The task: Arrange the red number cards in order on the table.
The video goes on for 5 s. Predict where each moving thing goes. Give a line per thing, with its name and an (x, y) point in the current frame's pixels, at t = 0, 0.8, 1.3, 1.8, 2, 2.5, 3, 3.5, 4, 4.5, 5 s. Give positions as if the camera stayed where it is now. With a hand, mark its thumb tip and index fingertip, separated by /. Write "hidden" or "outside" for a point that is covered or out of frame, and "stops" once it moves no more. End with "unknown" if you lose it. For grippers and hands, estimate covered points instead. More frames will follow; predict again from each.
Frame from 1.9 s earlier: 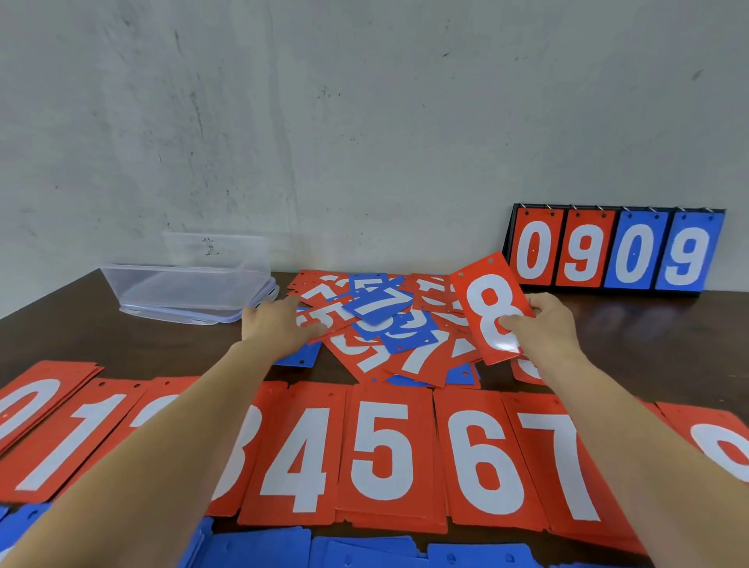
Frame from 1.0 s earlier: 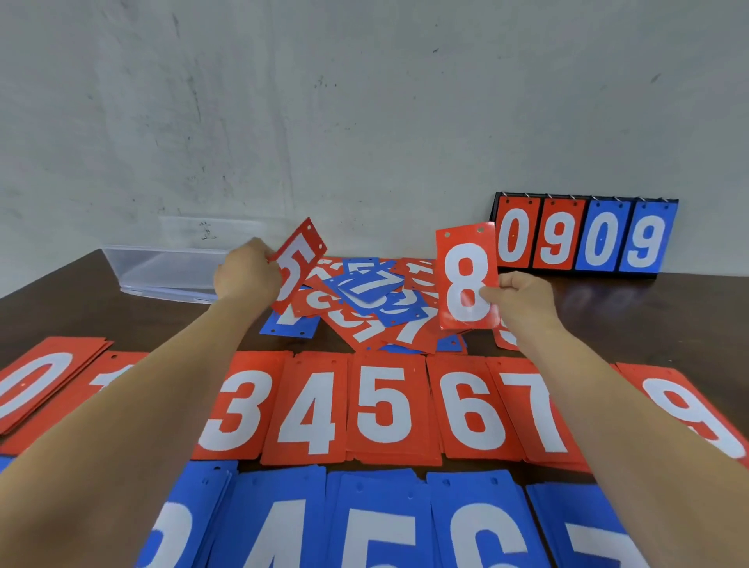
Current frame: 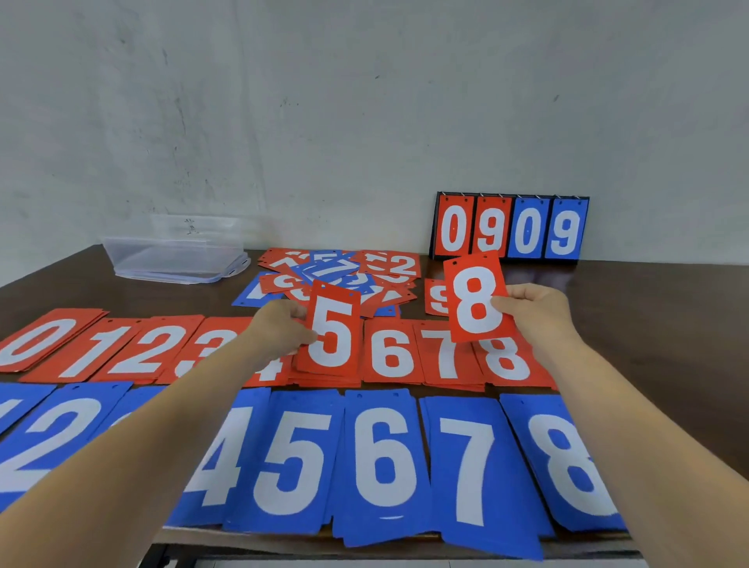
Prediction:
red number 8 card: (476, 297) (502, 348) stops
red number 5 card: (331, 329) (331, 350) stops
red number 3 card: (284, 286) (284, 286) (284, 286) (284, 286) (284, 286) (284, 286) (280, 276) (258, 260) (258, 235) (263, 225) (202, 303)
red number 9 card: (437, 297) (437, 297) (437, 297) (437, 297) (437, 297) (440, 291) (436, 294) (428, 287) (436, 292) (423, 247) (359, 272)
left hand: (315, 331)/(303, 309) (316, 345)/(302, 327) (308, 326)/(303, 316) (278, 299)/(272, 289) (278, 288)/(265, 274) (288, 283)/(264, 268) (285, 285)/(261, 260) (239, 260)/(238, 260) (239, 231)/(235, 233) (242, 225)/(234, 220) (200, 278)/(195, 283)
right hand: (490, 296)/(493, 291) (520, 349)/(525, 335) (511, 336)/(518, 336) (435, 296)/(451, 292) (426, 291)/(450, 284) (427, 298)/(463, 286) (426, 302)/(457, 284) (426, 302)/(446, 283) (428, 298)/(459, 275) (440, 247)/(445, 239) (375, 262)/(383, 252)

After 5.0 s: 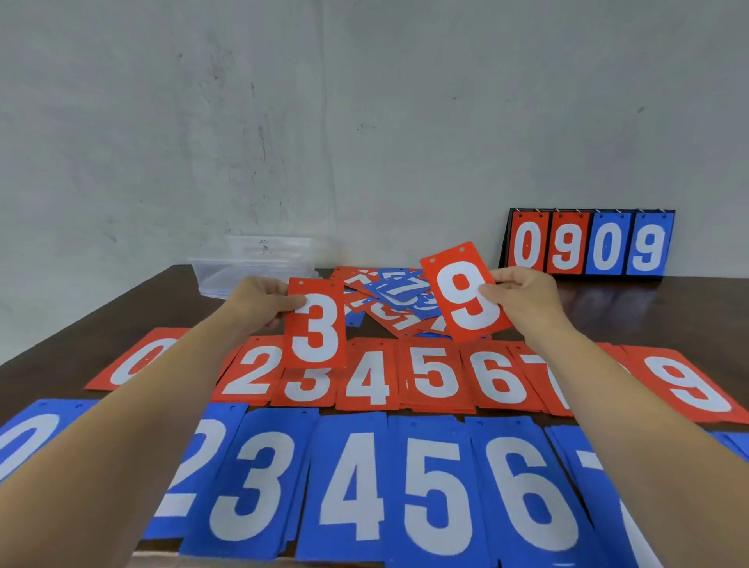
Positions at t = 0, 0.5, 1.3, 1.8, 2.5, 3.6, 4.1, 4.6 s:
red number 3 card: (315, 324) (309, 372) (315, 376) stops
red number 9 card: (466, 293) (491, 328) (640, 346) (699, 376) (691, 386) stops
red number 2 card: (473, 283) (473, 283) (473, 283) (473, 283) (473, 283) (473, 283) (479, 306) (487, 309)
left hand: (305, 299)/(299, 304) (305, 349)/(295, 343) (397, 337)/(380, 316) (480, 342)/(456, 318) (490, 346)/(466, 318) (404, 290)/(383, 275) (412, 296)/(387, 276) (405, 293)/(380, 270)
right hand: (482, 283)/(486, 272) (510, 315)/(517, 305) (665, 335)/(670, 327) (729, 363)/(728, 359) (680, 360)/(681, 341) (473, 291)/(490, 282) (490, 299)/(497, 311) (478, 307)/(500, 293)

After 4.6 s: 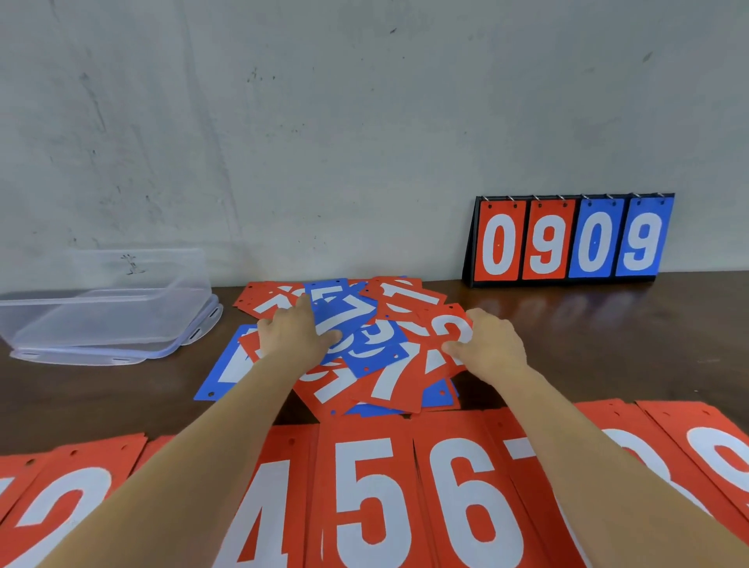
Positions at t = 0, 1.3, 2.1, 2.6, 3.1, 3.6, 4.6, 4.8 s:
blue number 7 card: (342, 315) (295, 284) (271, 299) (223, 344) (216, 427) (251, 481) (370, 524) (423, 553)
red number 2 card: (451, 334) (443, 316) (462, 281) (301, 350) (173, 468) outside (47, 522) (47, 522)
left hand: (338, 325)/(303, 291) (286, 319)/(268, 296) (251, 339)/(239, 328) (221, 398)/(240, 394) (101, 530)/(128, 497) outside (3, 531)/(2, 492) (20, 539)/(12, 479)
right hand: (439, 341)/(466, 316) (436, 335)/(457, 289) (503, 279)/(492, 278) (345, 357)/(340, 381) (218, 481)/(200, 505) (288, 505)/(315, 438) (420, 553)/(434, 490) outside/(489, 521)

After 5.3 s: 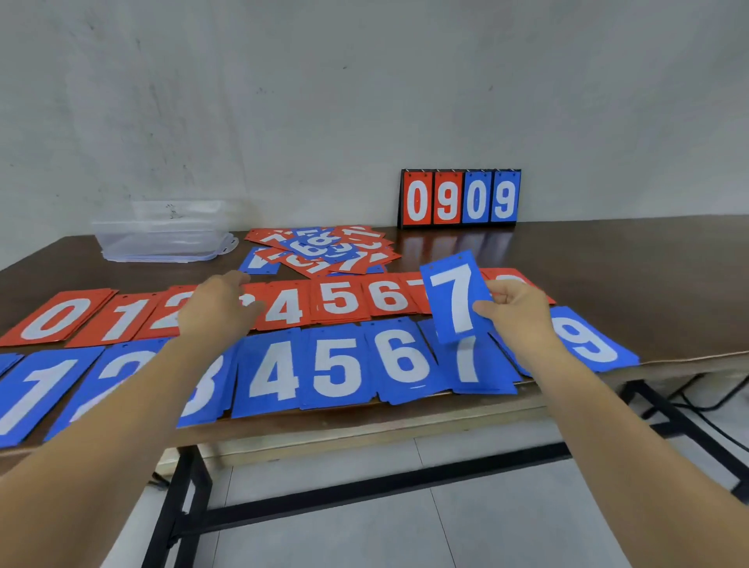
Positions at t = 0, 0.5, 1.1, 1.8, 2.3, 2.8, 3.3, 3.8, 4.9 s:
blue number 7 card: (455, 296) (465, 352) stops
blue number 8 card: (318, 241) (318, 241) (318, 241) (318, 241) (321, 245) (323, 249) (323, 245) (311, 238) (289, 220)
red number 1 card: (358, 233) (358, 233) (358, 233) (358, 233) (356, 237) (371, 250) (369, 253) (367, 252) (317, 213)
left hand: (261, 300)/(244, 274) (331, 332)/(309, 300) (319, 259)/(304, 230) (328, 254)/(310, 234) (338, 259)/(321, 244) (327, 244)/(307, 244) (328, 251)/(305, 227) (297, 243)/(288, 236) (286, 229)/(287, 227)
right hand: (476, 304)/(475, 290) (484, 351)/(490, 322) (400, 258)/(413, 227) (360, 245)/(372, 234) (348, 247)/(360, 240) (367, 245)/(380, 238) (365, 256)/(383, 237) (364, 254)/(380, 240) (330, 211)/(331, 217)

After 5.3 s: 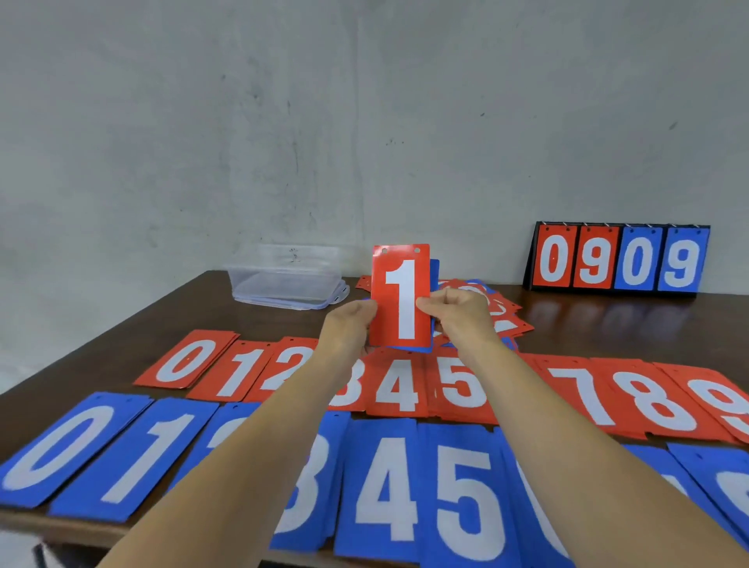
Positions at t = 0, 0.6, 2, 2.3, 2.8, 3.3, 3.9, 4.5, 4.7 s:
blue number 8 card: (432, 299) (370, 349) (428, 376) (539, 404) outside outside outside hidden hidden
red number 1 card: (400, 296) (274, 333) hidden (233, 366) stops
left hand: (375, 306)/(384, 310) (245, 346)/(251, 341) (277, 366)/(254, 345) (354, 373)/(330, 342) (499, 391)/(461, 354) (550, 418)/(506, 376) (486, 360)/(453, 328) (429, 312)/(407, 295) (436, 313)/(396, 298)
right hand: (418, 302)/(420, 305) (382, 354)/(392, 315) (441, 373)/(461, 333) (558, 403)/(571, 363) outside outside (612, 375)/(613, 346) (500, 313)/(514, 308) (482, 301)/(504, 300)

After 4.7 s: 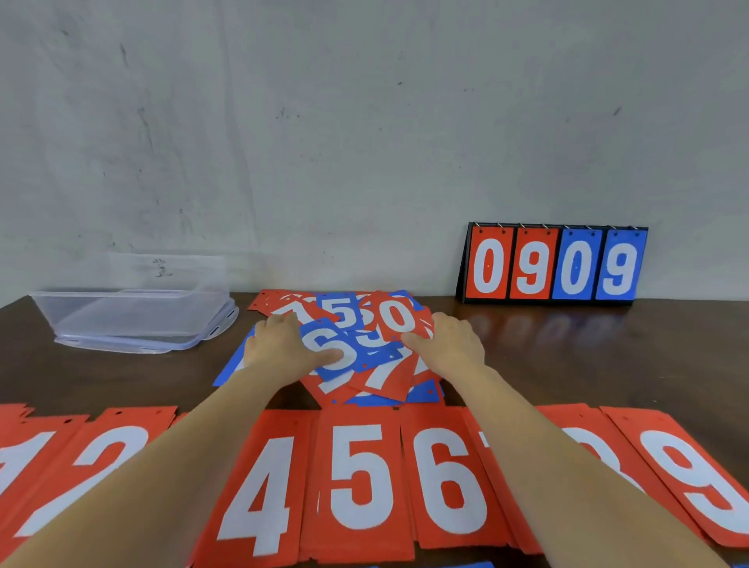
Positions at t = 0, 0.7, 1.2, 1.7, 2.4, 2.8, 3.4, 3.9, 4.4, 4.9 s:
blue number 6 card: (328, 348) (330, 347) (329, 331) (320, 318) (306, 311) (302, 312) (296, 300) (288, 307) (332, 305) (240, 382)
red number 0 card: (397, 316) (392, 309) (387, 312) (385, 312) (386, 319) (381, 316) (383, 304) (362, 326) (328, 367) (184, 406)
left hand: (342, 349)/(294, 327) (346, 357)/(307, 324) (341, 351)/(298, 292) (321, 337)/(284, 296) (305, 336)/(287, 317) (300, 336)/(284, 321) (297, 328)/(282, 311) (257, 332)/(262, 330) (285, 360)/(304, 367) (134, 429)/(145, 418)
right hand: (402, 330)/(430, 324) (385, 329)/(417, 327) (392, 325)/(411, 316) (404, 328)/(403, 309) (386, 324)/(417, 313) (385, 328)/(410, 329) (399, 328)/(414, 274) (391, 296)/(394, 300) (352, 333)/(366, 340) (243, 400)/(257, 342)

